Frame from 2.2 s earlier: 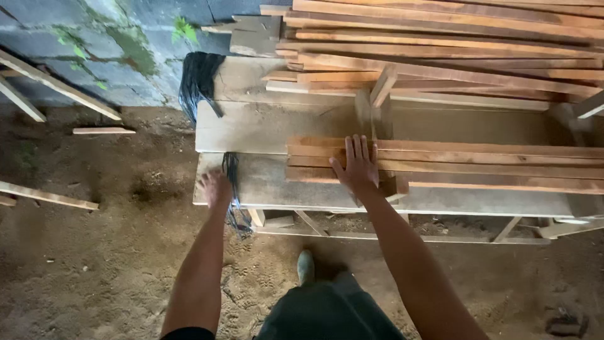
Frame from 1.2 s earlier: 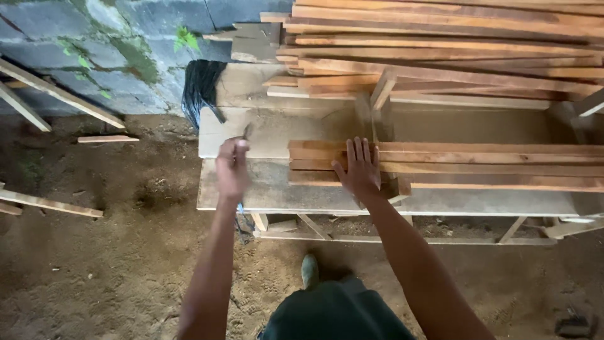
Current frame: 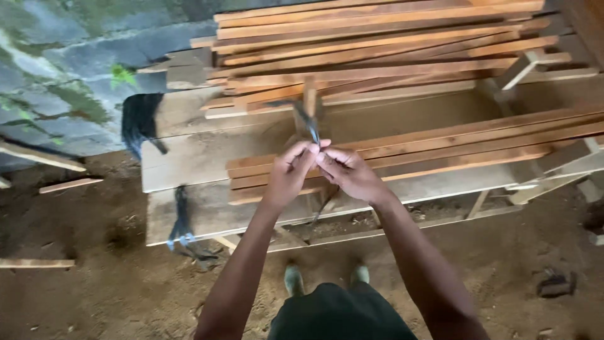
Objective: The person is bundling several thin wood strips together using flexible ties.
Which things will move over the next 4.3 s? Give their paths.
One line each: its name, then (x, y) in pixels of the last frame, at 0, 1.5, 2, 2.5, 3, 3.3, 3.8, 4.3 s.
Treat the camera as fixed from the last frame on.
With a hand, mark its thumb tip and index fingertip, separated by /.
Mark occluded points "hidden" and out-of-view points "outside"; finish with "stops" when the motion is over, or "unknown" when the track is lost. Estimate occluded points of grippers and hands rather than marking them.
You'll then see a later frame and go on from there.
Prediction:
black plastic tie strip: (317, 151) (403, 113) (402, 119) (408, 125) (391, 133) (381, 139) (375, 142) (376, 139)
left hand: (317, 152)/(325, 149) (356, 111)/(358, 111) (376, 111)/(376, 115) (362, 138)/(358, 143) (387, 158)/(383, 147) (379, 216)/(386, 201) (383, 186)/(377, 186) (382, 182)/(372, 185)
right hand: (316, 152)/(323, 175) (411, 124)/(412, 94) (396, 120)/(395, 116) (401, 123)/(401, 125) (388, 136)/(384, 137) (386, 139)/(385, 144) (384, 137)/(383, 142) (377, 140)/(380, 141)

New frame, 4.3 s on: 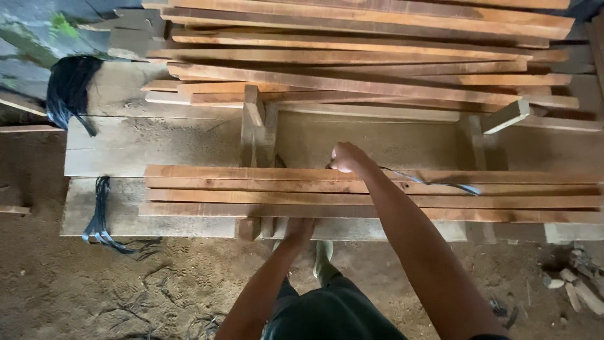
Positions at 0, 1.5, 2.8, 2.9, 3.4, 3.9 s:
black plastic tie strip: (330, 166) (331, 204) (307, 185) (306, 186) stops
left hand: (324, 219)/(316, 216) (309, 245)/(317, 237) (309, 161)/(304, 165) (315, 158)/(308, 160) (312, 154)/(305, 164) (315, 162)/(305, 164)
right hand: (333, 167)/(337, 168) (328, 224)/(320, 213) (308, 166)/(309, 172) (310, 172)/(310, 169) (317, 153)/(320, 151) (311, 160)/(309, 161)

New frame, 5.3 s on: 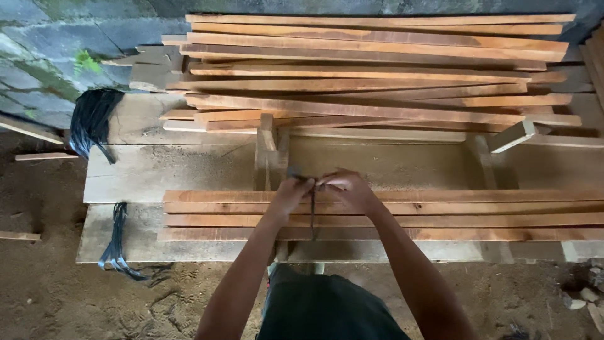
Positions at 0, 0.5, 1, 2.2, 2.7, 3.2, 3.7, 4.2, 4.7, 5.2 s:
left hand: (313, 182)/(311, 184) (317, 179)/(313, 182) (317, 179)/(307, 192) (315, 179)/(307, 186) (307, 179)/(302, 188) (301, 193)/(298, 196) (307, 183)/(306, 191) (312, 177)/(318, 184) (305, 179)/(308, 188) (310, 184)/(318, 189)
right hand: (324, 186)/(319, 182) (317, 171)/(321, 173) (316, 173)/(317, 176) (318, 181)/(318, 180) (316, 177)/(320, 184) (318, 178)/(321, 184) (316, 177)/(321, 187) (323, 160)/(319, 168) (318, 161)/(318, 163) (325, 153)/(327, 161)

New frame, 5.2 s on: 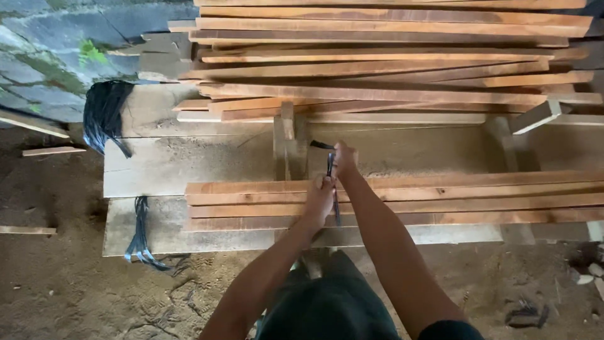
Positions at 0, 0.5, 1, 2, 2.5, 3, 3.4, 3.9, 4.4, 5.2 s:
black plastic tie strip: (335, 195) (332, 201) (330, 211) (330, 208) (327, 206) (326, 205) (327, 209) stops
left hand: (328, 177)/(335, 182) (326, 178)/(331, 188) (317, 180)/(326, 194) (307, 185)/(309, 190) (315, 177)/(318, 190) (309, 189)/(314, 190) (305, 185)/(314, 195) (311, 189)/(310, 198) (311, 184)/(317, 194) (314, 187)/(314, 199)
right hand: (339, 143)/(341, 152) (323, 161)/(327, 163) (314, 173)/(322, 176) (317, 161)/(319, 170) (319, 157)/(325, 159) (318, 157)/(320, 162) (316, 175)/(319, 179) (316, 159)/(317, 168) (320, 170)/(323, 177) (319, 160)/(318, 167)

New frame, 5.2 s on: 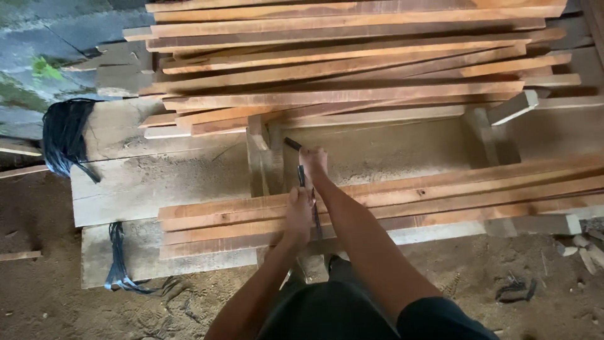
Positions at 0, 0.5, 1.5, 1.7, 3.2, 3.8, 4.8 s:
left hand: (302, 186)/(302, 199) (297, 186)/(306, 194) (298, 161)/(297, 162) (288, 162)/(298, 166) (312, 176)/(313, 190) (323, 192)/(316, 186) (319, 187)/(314, 188)
right hand: (306, 155)/(306, 162) (307, 161)/(309, 171) (326, 187)/(329, 189) (320, 199)/(318, 194) (336, 192)/(332, 194) (316, 174)/(317, 173) (320, 192)/(314, 186)

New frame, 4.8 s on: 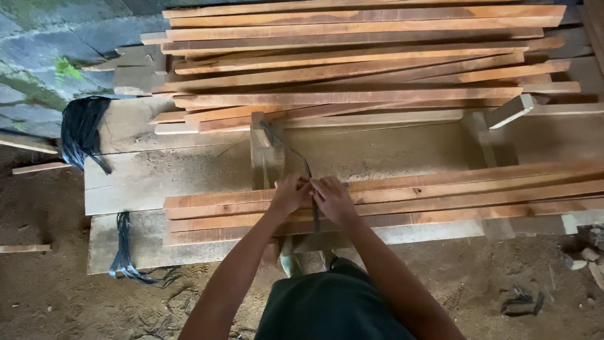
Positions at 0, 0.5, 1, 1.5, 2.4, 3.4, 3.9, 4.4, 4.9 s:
left hand: (314, 184)/(310, 185) (311, 188)/(304, 185) (309, 189)/(298, 188) (304, 186)/(304, 185) (311, 185)/(304, 189) (301, 185)/(302, 193) (305, 194)/(303, 196) (284, 178)/(286, 173) (247, 182)/(244, 194)
right hand: (315, 188)/(308, 181) (314, 190)/(312, 187) (311, 189)/(313, 187) (309, 187)/(309, 186) (306, 180)/(311, 181) (310, 170)/(320, 173) (308, 162)/(316, 168) (322, 156)/(331, 151) (328, 178)/(337, 183)

